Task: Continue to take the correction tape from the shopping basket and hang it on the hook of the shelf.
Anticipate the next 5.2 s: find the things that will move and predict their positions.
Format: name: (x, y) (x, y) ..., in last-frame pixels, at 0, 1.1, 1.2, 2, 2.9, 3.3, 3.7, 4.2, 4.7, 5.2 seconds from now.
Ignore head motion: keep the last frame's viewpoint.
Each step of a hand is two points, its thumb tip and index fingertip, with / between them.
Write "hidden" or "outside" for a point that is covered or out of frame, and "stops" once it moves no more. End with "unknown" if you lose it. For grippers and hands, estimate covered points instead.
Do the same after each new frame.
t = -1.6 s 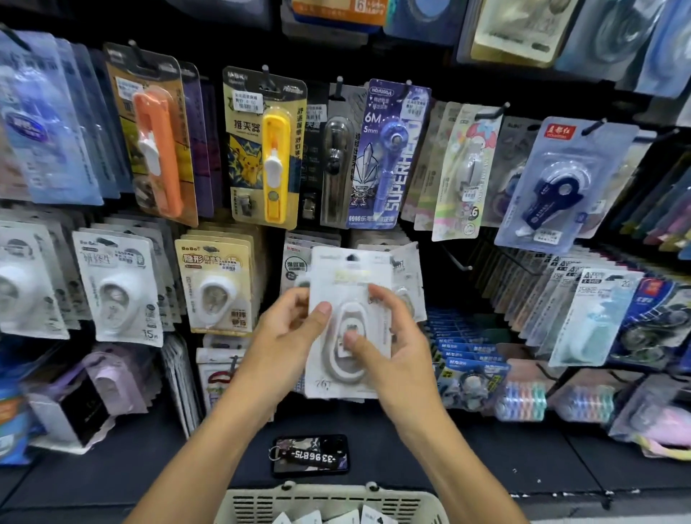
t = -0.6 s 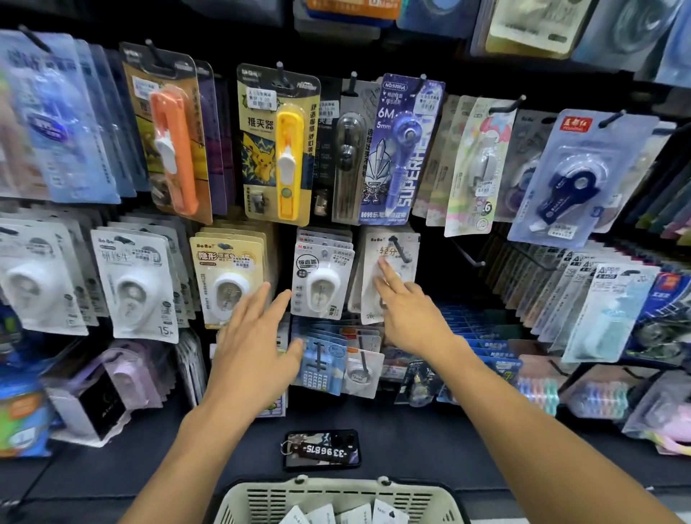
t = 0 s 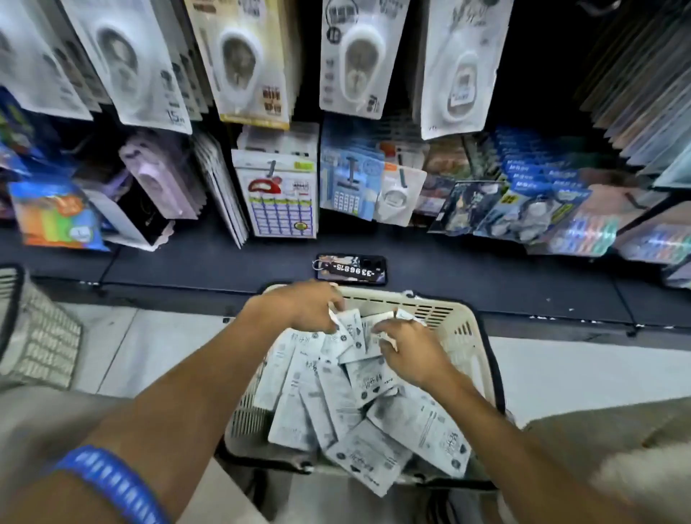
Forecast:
white correction tape pack: hidden (409, 332) (409, 332) (409, 332) (409, 332) (409, 332) (418, 325) (414, 347) (472, 179) (518, 60)
white correction tape pack: hidden hidden hidden hidden (401, 398) (399, 394) (363, 387) (360, 354) (375, 185) (351, 53)
white correction tape pack: hidden (328, 382) (324, 384) (343, 380) (352, 382) (351, 379) hidden hidden hidden hidden
left hand: (326, 335)/(334, 317) (328, 375)/(330, 375) (326, 383)/(322, 375) (365, 370)/(356, 373) (377, 357)/(368, 362) (377, 379)/(369, 370) (386, 383)/(368, 365) (377, 353)/(362, 337) (403, 220)/(368, 178) (387, 66)/(359, 28)
right hand: (378, 348)/(368, 332) (334, 354)/(334, 362) (321, 364)/(332, 367) (383, 469)/(372, 435) (385, 351)/(396, 354) (398, 334)/(404, 343) (399, 321)/(409, 321) (396, 355)/(424, 357) (444, 220)/(458, 195) (521, 67)/(545, 48)

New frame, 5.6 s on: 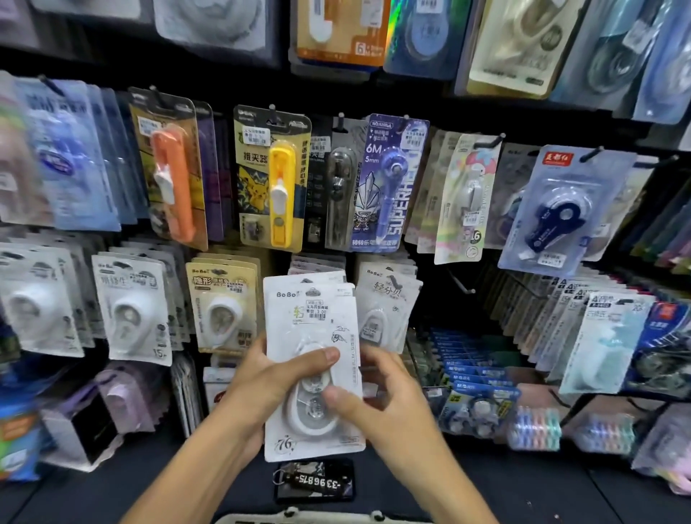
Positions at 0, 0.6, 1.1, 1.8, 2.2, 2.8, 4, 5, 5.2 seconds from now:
white correction tape pack: (313, 371) (408, 348) (404, 316) hidden hidden hidden hidden hidden hidden
white correction tape pack: hidden (308, 345) (348, 355) (406, 312) stops
white correction tape pack: hidden hidden hidden (309, 375) (369, 379) (416, 405) (473, 330) (480, 345) (426, 349)
white correction tape pack: hidden hidden hidden hidden hidden hidden (377, 327) (391, 321) (405, 329)
left hand: (340, 373)/(323, 332) (316, 340)/(299, 316) (353, 360)/(336, 336) (316, 350)/(311, 331) (387, 360)/(357, 321) (443, 410)/(423, 349) (403, 334)/(384, 306) (405, 327)/(399, 302) (424, 340)/(415, 315)
right hand: (326, 393)/(341, 354) (415, 343)/(422, 332) (338, 388)/(356, 350) (390, 369)/(399, 330) (387, 386)/(397, 355) (443, 388)/(435, 352) (489, 356)/(485, 359) (497, 373)/(498, 374) (466, 374)/(474, 349)

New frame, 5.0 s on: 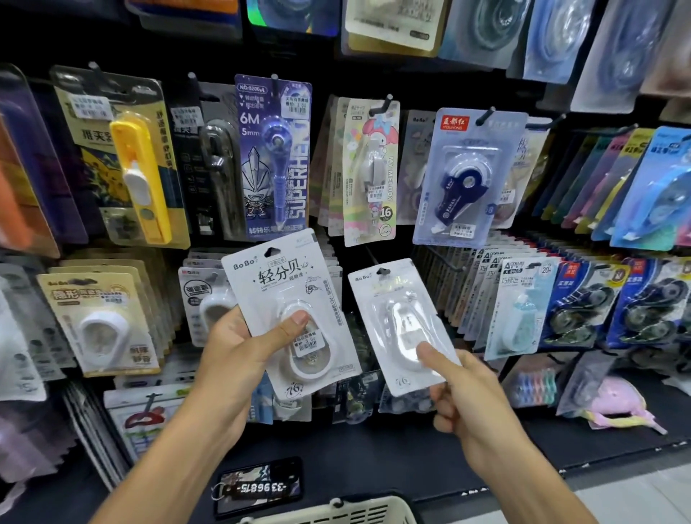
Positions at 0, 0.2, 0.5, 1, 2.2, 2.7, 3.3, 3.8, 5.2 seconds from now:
white correction tape pack: (402, 326) (360, 326) stops
white correction tape pack: (294, 316) (310, 323) (389, 335) (398, 332) (305, 351) stops
left hand: (301, 322)/(298, 294) (325, 334)/(320, 306) (339, 335)/(322, 300) (318, 355)/(313, 294) outside outside outside outside outside
right hand: (413, 354)/(417, 354) (377, 362)/(390, 333) (384, 342)/(401, 308) (406, 337)/(412, 324) outside outside outside outside outside

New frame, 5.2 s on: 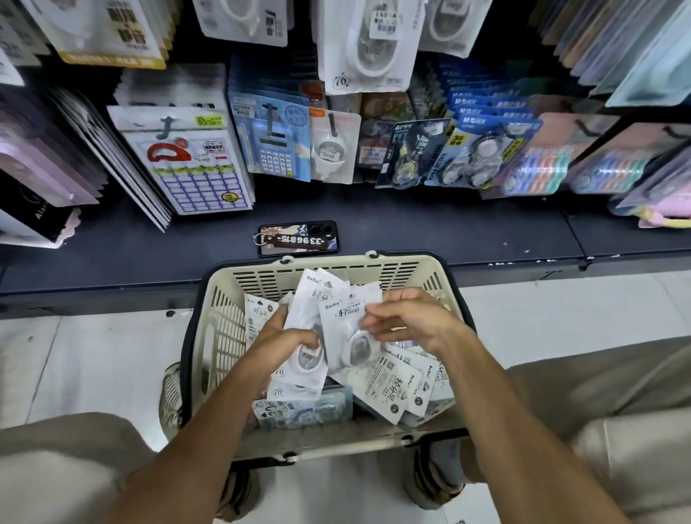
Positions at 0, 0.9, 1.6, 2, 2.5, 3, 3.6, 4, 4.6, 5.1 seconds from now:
white correction tape pack: hidden hidden hidden (361, 350) (404, 254) outside outside hidden hidden hidden
white correction tape pack: (352, 327) (340, 363) (330, 358) (324, 350) (312, 256) (323, 83) outside outside outside outside
white correction tape pack: (306, 335) hidden hidden hidden hidden hidden (396, 12) (383, 70) outside outside
left hand: (319, 347)/(313, 313) (354, 386)/(318, 351) (349, 380)/(309, 339) (340, 371)/(300, 329) (357, 280)/(331, 263) (418, 121)/(393, 124) outside outside outside outside
right hand: (367, 312)/(371, 315) (358, 345)/(368, 351) (388, 374)/(392, 352) (373, 335)/(371, 337) (405, 202)/(403, 206) (475, 101)/outside (589, 32)/outside outside outside/(523, 4) (621, 49)/(622, 72)

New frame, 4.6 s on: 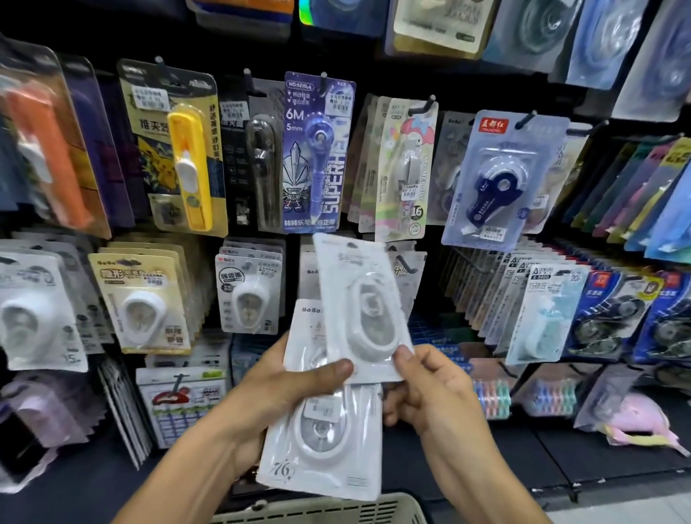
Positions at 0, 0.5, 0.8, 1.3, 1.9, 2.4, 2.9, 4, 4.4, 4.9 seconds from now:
white correction tape pack: (364, 308) (441, 332) (427, 332) (397, 291) hidden hidden hidden hidden hidden hidden
white correction tape pack: (322, 405) (285, 368) (297, 375) (330, 375) (420, 330) (406, 295) hidden hidden hidden hidden
white correction tape pack: hidden hidden hidden hidden (302, 343) (343, 347) (421, 332) hidden hidden hidden
white correction tape pack: hidden hidden hidden hidden hidden (291, 366) (289, 345) (400, 312) (392, 289) (358, 364)
left hand: (358, 390)/(346, 341) (300, 354)/(292, 312) (313, 362)/(301, 315) (360, 364)/(326, 318) (305, 343)/(287, 294) (340, 348)/(320, 311) (285, 323)/(285, 299) (325, 365)/(323, 303) (319, 385)/(320, 326) outside
right hand: (399, 351)/(398, 367) (473, 367)/(476, 384) (460, 365)/(467, 385) (331, 396)/(345, 371) (433, 339)/(433, 323) (344, 384)/(357, 348) (431, 357)/(446, 315) (412, 356)/(415, 313) (397, 338)/(380, 297) outside

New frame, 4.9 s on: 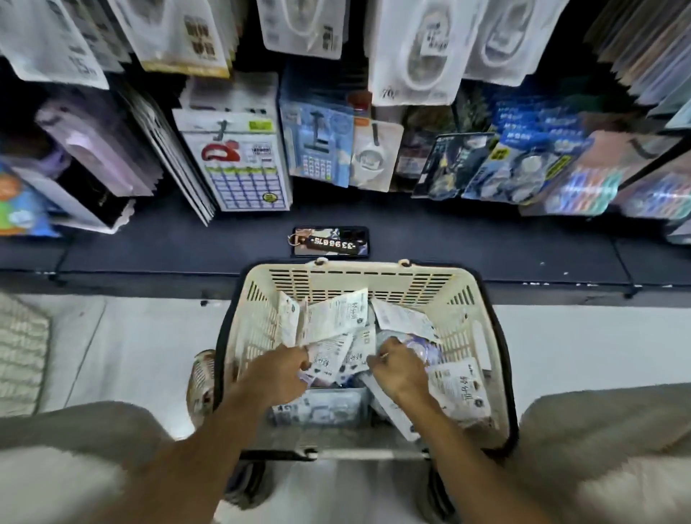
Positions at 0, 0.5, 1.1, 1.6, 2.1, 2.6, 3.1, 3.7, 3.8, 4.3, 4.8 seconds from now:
stack of white correction tape packs: (289, 321) (291, 314) (329, 278) (331, 321) (302, 348) (294, 328) (314, 330) (323, 343) (320, 343) (322, 339) (344, 341)
white correction tape pack: hidden hidden hidden hidden (348, 331) (370, 310) (350, 289) (323, 343) (320, 343) (322, 339) hidden
left hand: (301, 380)/(303, 372) (320, 344)/(319, 320) (319, 278)/(326, 274) (318, 281)/(331, 293) (321, 344)/(310, 333) (311, 323)/(298, 312) (327, 322)/(315, 309) (338, 330)/(326, 321) (336, 331)/(322, 321) (340, 327)/(325, 312) (349, 310)/(356, 324)
right hand: (369, 358)/(374, 357) (347, 324)/(359, 318) (380, 307)/(358, 295) (348, 303)/(359, 334) (349, 329)/(359, 335) (379, 299)/(381, 303) (375, 293)/(369, 300) (399, 358)/(398, 346) (415, 386)/(409, 364) (386, 363)/(383, 360) (366, 330)/(369, 342)

